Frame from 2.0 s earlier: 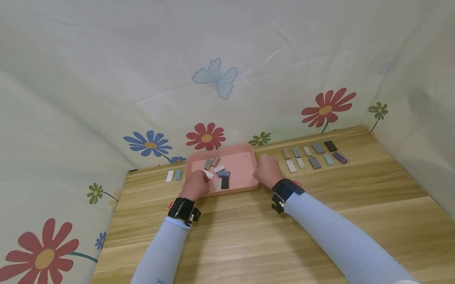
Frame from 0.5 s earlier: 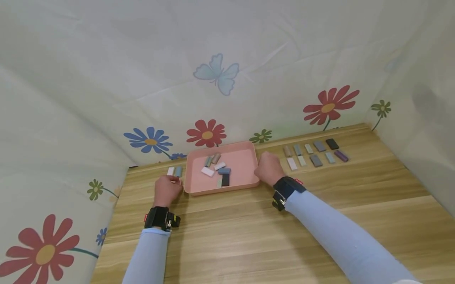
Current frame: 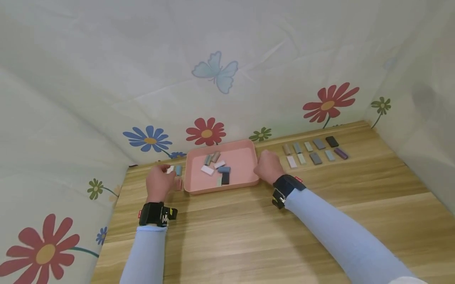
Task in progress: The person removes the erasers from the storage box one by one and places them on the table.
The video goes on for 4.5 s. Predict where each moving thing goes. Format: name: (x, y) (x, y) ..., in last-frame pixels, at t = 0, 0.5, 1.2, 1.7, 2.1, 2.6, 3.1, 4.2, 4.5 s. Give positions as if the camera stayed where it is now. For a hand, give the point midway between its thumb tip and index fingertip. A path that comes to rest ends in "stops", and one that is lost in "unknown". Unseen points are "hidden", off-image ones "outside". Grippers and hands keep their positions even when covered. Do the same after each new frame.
black eraser: (225, 178) (225, 178) (229, 177) (231, 176) (238, 175) (227, 165) (183, 160) (166, 181) (168, 182)
left hand: (178, 167) (207, 150) (230, 176) (232, 176) (241, 177) (234, 165) (193, 159) (174, 182) (175, 184)

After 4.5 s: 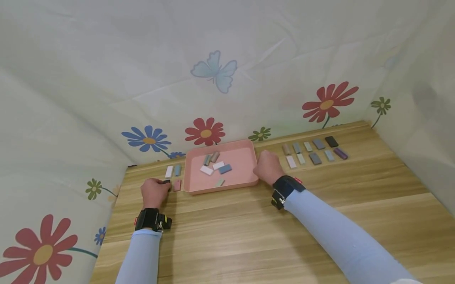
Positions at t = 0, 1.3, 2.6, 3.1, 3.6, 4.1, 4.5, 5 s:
small pale green eraser: (220, 183) (220, 183) hidden (208, 169) (166, 167) (151, 171) (156, 174) (158, 173)
left hand: (174, 184) (211, 162) (224, 181) (213, 173) (176, 165) (160, 169) (164, 171) (166, 172)

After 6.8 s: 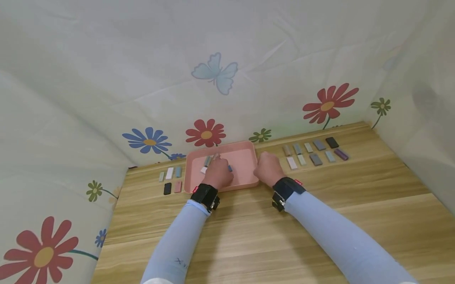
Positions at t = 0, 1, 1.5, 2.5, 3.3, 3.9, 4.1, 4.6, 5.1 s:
blue eraser: (230, 169) (225, 177) (217, 174) (153, 184) (158, 186) stops
left hand: (230, 172) (225, 179) (222, 172) (160, 181) (163, 185) (167, 163) (181, 155) (218, 154) (226, 164)

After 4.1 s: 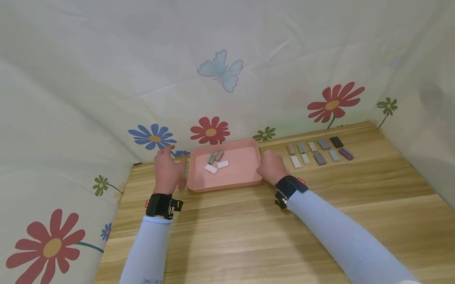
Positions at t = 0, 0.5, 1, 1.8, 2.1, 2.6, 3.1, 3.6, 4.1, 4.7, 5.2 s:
white eraser: (223, 164) (223, 164) (225, 163) (230, 169) (230, 174) (188, 160) (175, 186) (183, 196) stops
left hand: (185, 152) (222, 152) (230, 161) (231, 170) (233, 175) (196, 161) (182, 185) (188, 195) (187, 195) (194, 159) (212, 148)

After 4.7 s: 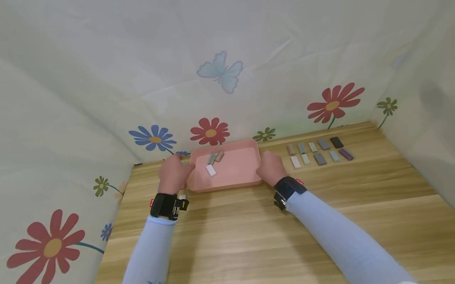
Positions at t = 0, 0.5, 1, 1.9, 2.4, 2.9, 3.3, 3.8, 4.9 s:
gray-green eraser: (212, 159) (212, 159) (216, 156) (217, 160) (209, 162) (169, 160) (160, 186) (167, 195) (172, 202)
left hand: (194, 160) (212, 148) (223, 155) (222, 167) (216, 161) (180, 157) (172, 182) (179, 193) (177, 167)

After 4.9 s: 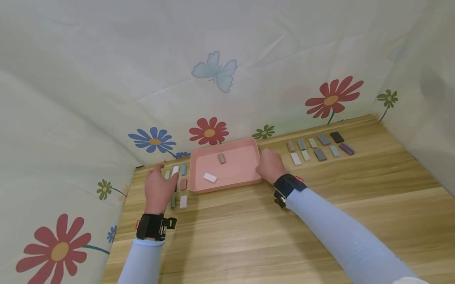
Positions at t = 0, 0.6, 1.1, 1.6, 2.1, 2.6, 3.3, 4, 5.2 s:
brown eraser: (222, 159) (222, 159) (225, 159) (228, 159) (230, 159) (225, 164) (177, 174) (157, 200) hidden
left hand: (177, 168) (207, 152) (227, 153) (230, 159) (236, 164) (231, 167) (188, 173) (167, 196) (178, 172)

